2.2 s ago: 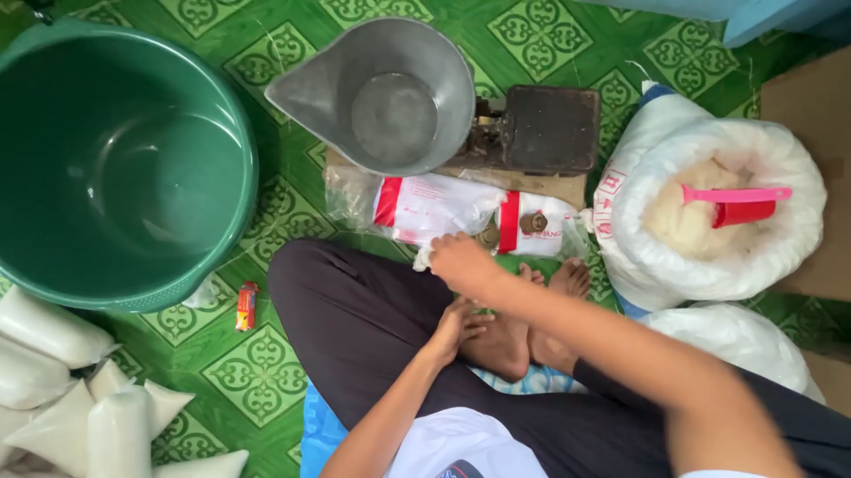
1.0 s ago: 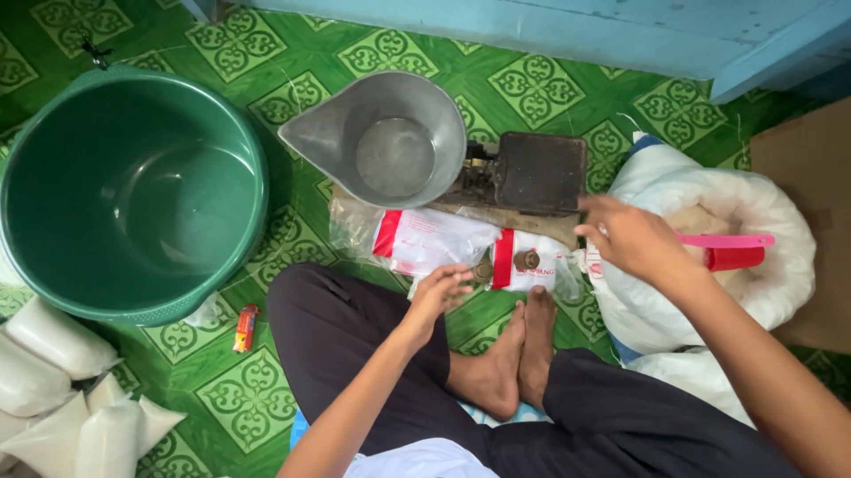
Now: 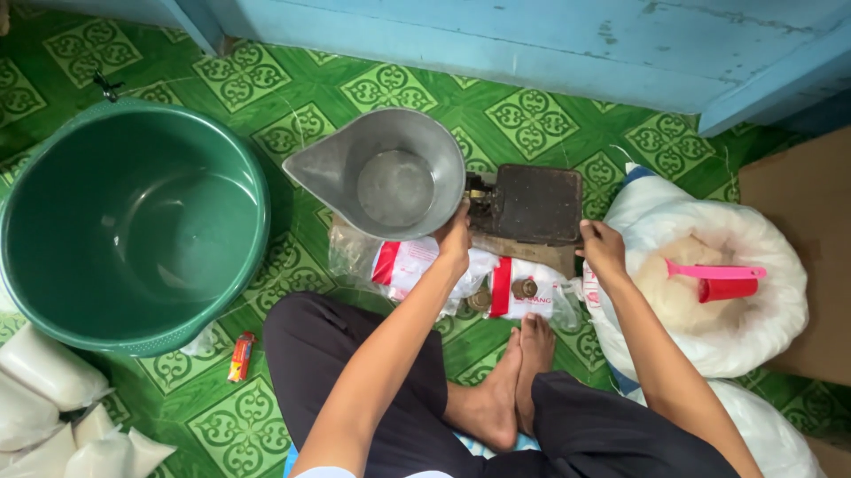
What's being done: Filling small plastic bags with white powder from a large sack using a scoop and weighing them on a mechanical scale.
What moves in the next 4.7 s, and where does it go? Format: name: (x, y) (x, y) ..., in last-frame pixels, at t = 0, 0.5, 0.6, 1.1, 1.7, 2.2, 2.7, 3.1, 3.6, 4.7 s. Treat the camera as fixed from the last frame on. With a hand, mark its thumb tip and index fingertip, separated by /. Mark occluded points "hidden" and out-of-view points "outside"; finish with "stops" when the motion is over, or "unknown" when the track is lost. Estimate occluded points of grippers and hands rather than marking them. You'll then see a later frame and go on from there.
left hand: (468, 199)/(468, 218) (455, 189)/(444, 210) (452, 189)/(440, 208) (458, 191)/(447, 205) (459, 192)/(455, 205) (464, 187)/(460, 203) (466, 195)/(468, 211) stops

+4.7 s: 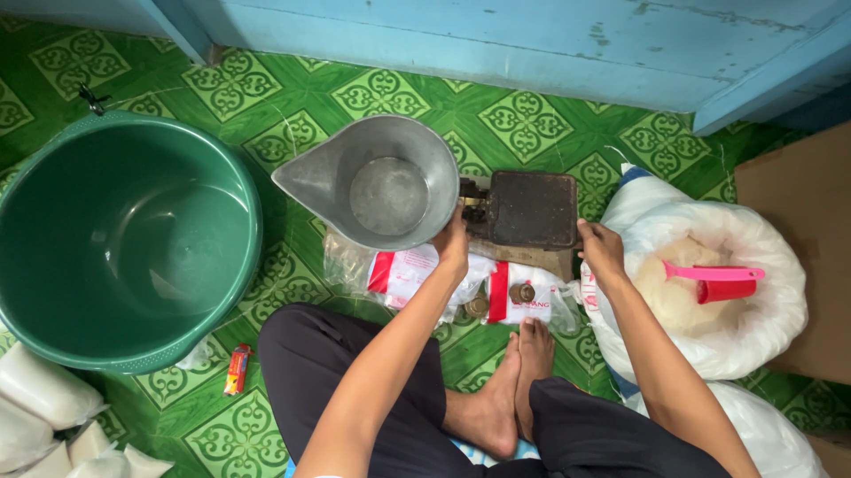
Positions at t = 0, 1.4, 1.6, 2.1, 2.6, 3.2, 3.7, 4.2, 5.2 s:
small brass scale weight: (521, 292) (521, 292) (521, 292) (521, 293) (516, 294) (530, 283) (556, 190) (542, 196) (536, 200)
left hand: (462, 202)/(464, 220) (470, 300)/(437, 276) (473, 332)/(453, 305) (474, 363)/(475, 353) (464, 357)/(460, 346) (441, 345)/(444, 334) (354, 323)/(357, 312) (358, 313)/(359, 305) (357, 307)/(359, 301)
right hand: (578, 219)/(577, 225) (550, 240)/(552, 217) (549, 268)/(554, 255) (530, 302)/(528, 290) (518, 304)/(526, 299) (542, 292)/(537, 286) (574, 194)/(568, 194) (557, 199)/(551, 192) (549, 204)/(543, 198)

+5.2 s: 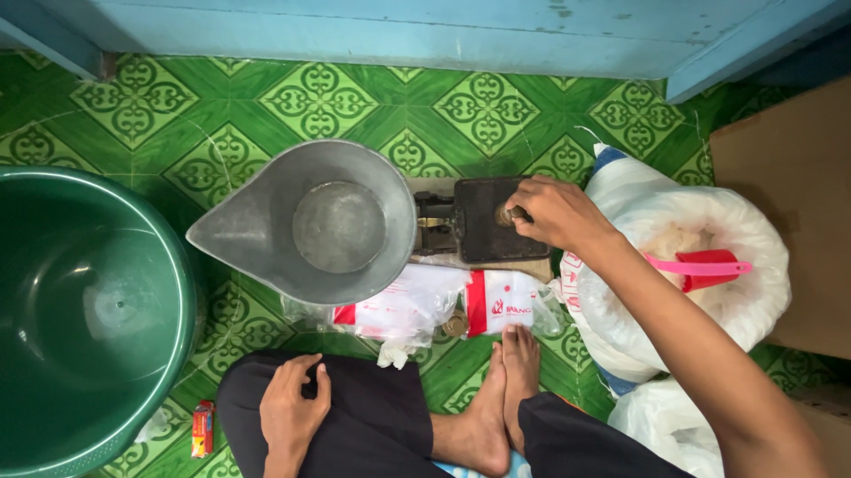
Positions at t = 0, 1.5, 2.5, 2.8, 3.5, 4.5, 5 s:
white pack of plastic bags with red stripe: (395, 307) (395, 307) (395, 307) (395, 307) (395, 307) (429, 367) (404, 407)
left hand: (319, 365)/(321, 357) (318, 365)/(320, 358) (318, 365)/(321, 357) (318, 368)/(321, 359) (381, 364)/(382, 353) (407, 365)/(410, 353) (379, 408)/(380, 389)
right hand: (522, 220)/(514, 213) (522, 223)/(512, 215) (520, 218)/(508, 214) (518, 221)/(506, 209) (535, 317)/(526, 300) (490, 378)/(486, 353) (436, 384)/(431, 369)

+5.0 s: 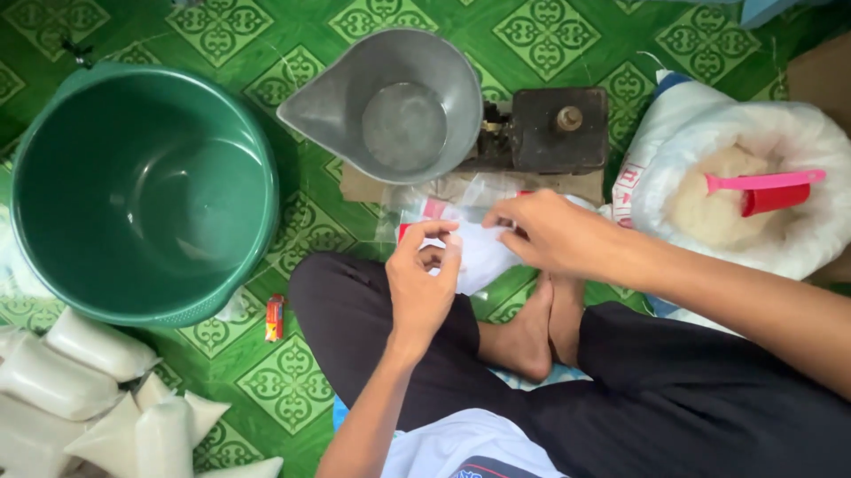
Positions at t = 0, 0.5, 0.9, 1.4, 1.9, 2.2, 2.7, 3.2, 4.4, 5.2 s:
white pack of plastic bags with red stripe: (471, 255) (451, 263) (384, 276) (342, 277) (377, 263) (394, 267) (430, 269) (362, 238) (406, 222) (412, 229)
small clear plastic bag: hidden hidden hidden (451, 234) (510, 205) (568, 213) (572, 224) (565, 222) (495, 222) (487, 211)
left hand: (453, 242)/(454, 225) (428, 252)/(429, 234) (344, 279)/(345, 267) (294, 301)/(308, 294) (352, 295)/(379, 267) (370, 286)/(377, 246) (398, 290)/(397, 244) (326, 250)/(337, 216) (390, 223)/(409, 205) (446, 239)/(453, 219)
right hand: (501, 236)/(496, 227) (472, 245)/(472, 232) (518, 242)/(523, 235) (470, 259)/(447, 253) (552, 209)/(520, 227) (624, 204)/(575, 224) (631, 227)/(594, 232) (598, 220)/(577, 219) (530, 223)/(510, 223) (514, 213)/(522, 209)

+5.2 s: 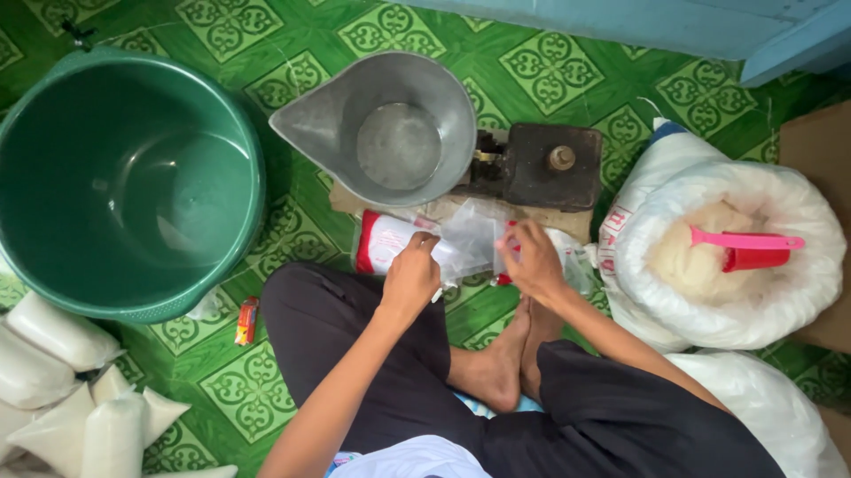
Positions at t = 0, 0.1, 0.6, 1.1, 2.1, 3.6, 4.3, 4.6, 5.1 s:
small clear plastic bag: (472, 238) (473, 236) (493, 235) (580, 259) (612, 423) (667, 311) (754, 256) (725, 239) (682, 240)
pink plastic scoop: (746, 240) (746, 240) (746, 240) (746, 240) (746, 240) (746, 240) (746, 240) (746, 240) (700, 242)
left hand: (427, 261)/(437, 241) (427, 259)/(437, 240) (438, 263)/(447, 250) (527, 262)/(534, 229) (631, 442)/(649, 429) (733, 377)/(727, 369) (741, 290)/(761, 302) (746, 287)/(766, 269) (726, 269)/(749, 241)
right hand: (498, 242)/(507, 239) (484, 261)/(504, 255) (537, 240)/(538, 228) (619, 254)/(603, 207) (659, 417)/(646, 343) (726, 347)/(717, 336) (756, 297)/(748, 301) (729, 295)/(725, 294) (718, 260)/(714, 249)

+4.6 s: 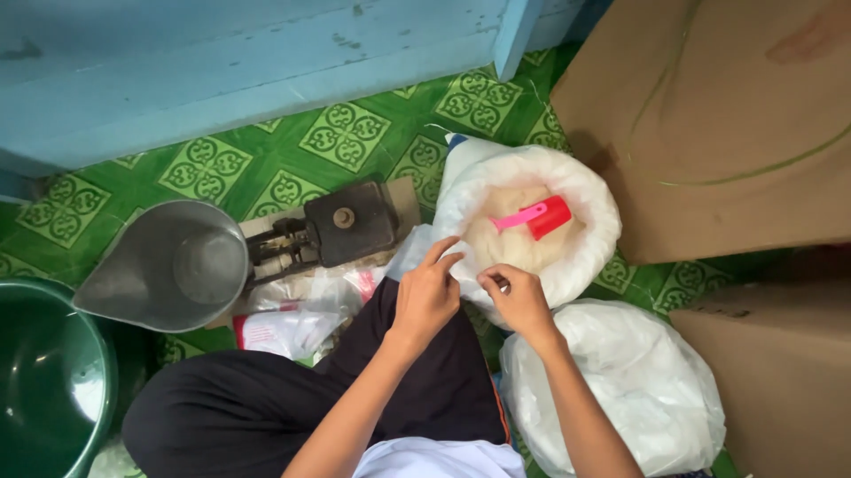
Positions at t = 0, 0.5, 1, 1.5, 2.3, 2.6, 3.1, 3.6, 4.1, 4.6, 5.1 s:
small clear plastic bag: (419, 251) (398, 262) (398, 262) (400, 260) (412, 246) (412, 246) (415, 245) (421, 244) (424, 243) (432, 243) (439, 236)
pink plastic scoop: (519, 218) (501, 225) (522, 232) (497, 237) (530, 246) (531, 248) (553, 240) (552, 239) (534, 241) (505, 244) (529, 242)
left hand: (447, 281)/(463, 259) (439, 270)/(451, 239) (455, 257)/(459, 230) (451, 258)/(455, 228) (460, 245)/(467, 212) (461, 248)/(466, 213) (470, 249)/(477, 212) (480, 253)/(489, 221) (484, 254)/(497, 221) (486, 255)/(492, 221) (475, 262)/(483, 226)
right hand: (482, 278)/(480, 278) (518, 234)/(513, 226) (546, 250)/(549, 248) (510, 254)/(511, 253) (557, 257)/(557, 263) (558, 258)/(557, 265) (578, 254)/(584, 257) (586, 242)/(597, 248) (561, 244)/(576, 244) (514, 245)/(531, 244) (544, 238)/(570, 240)

